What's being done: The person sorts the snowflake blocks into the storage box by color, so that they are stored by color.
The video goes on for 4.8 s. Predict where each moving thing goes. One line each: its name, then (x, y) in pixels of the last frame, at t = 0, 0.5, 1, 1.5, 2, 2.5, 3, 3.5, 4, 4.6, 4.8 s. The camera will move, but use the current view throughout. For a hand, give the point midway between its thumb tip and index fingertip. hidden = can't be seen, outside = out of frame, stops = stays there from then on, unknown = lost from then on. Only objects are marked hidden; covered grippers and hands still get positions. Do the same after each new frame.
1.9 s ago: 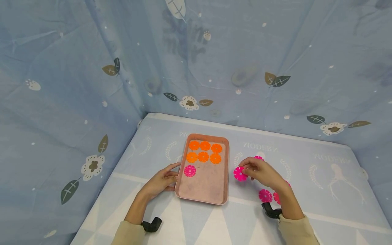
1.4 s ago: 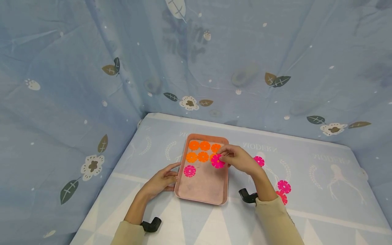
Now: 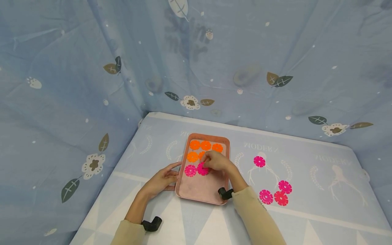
right hand: (200, 165) (200, 165) (205, 157) (223, 158) (246, 172) (260, 184) (266, 195) (266, 199) (267, 198) (265, 191) (265, 190)

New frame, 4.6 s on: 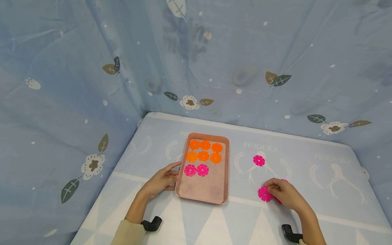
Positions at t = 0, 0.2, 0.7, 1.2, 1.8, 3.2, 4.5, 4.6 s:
pink snowflake block: (265, 194) (265, 194) (263, 188) (250, 174) (227, 160) (215, 167) (215, 171) (215, 171)
right hand: (265, 190) (264, 189) (262, 183) (249, 169) (227, 155) (213, 162) (227, 158) (230, 159)

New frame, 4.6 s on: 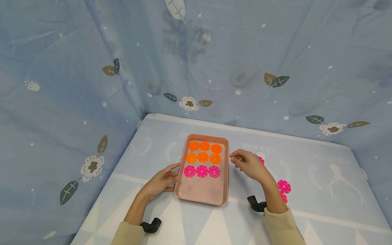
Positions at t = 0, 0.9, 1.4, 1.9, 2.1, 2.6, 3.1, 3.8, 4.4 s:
pink snowflake block: (284, 186) (284, 186) (284, 186) (284, 185) (284, 185) (284, 184) (284, 185) (278, 179) (262, 176)
right hand: (229, 160) (273, 171) (285, 180) (285, 185) (285, 185) (286, 184) (287, 182) (279, 175) (263, 171)

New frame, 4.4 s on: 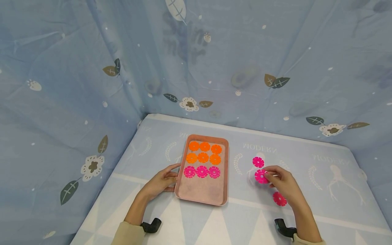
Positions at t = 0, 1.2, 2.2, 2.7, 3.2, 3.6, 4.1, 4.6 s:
pink snowflake block: (262, 176) (217, 159) (190, 173) (188, 185) stops
right hand: (263, 172) (217, 155) (189, 170) (186, 180) (186, 179) (196, 172) (223, 166) (255, 172)

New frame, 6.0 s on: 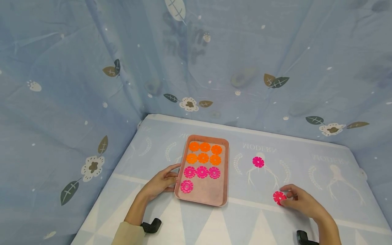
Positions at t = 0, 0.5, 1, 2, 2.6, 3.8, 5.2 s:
reddish-pink snowflake block: (280, 198) (280, 198) (281, 199) (277, 197) (265, 190) (229, 172) (200, 184)
right hand: (279, 196) (279, 199) (281, 197) (276, 192) (263, 186) (226, 168) (197, 180)

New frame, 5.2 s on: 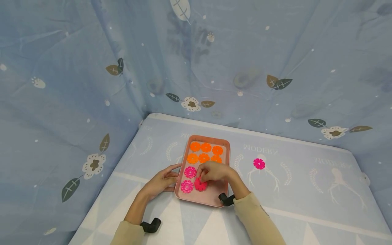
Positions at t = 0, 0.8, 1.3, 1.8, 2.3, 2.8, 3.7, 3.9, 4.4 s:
right hand: (197, 180) (203, 177) (218, 168) (238, 166) (253, 167) (261, 166) (260, 161) (259, 162) (259, 164)

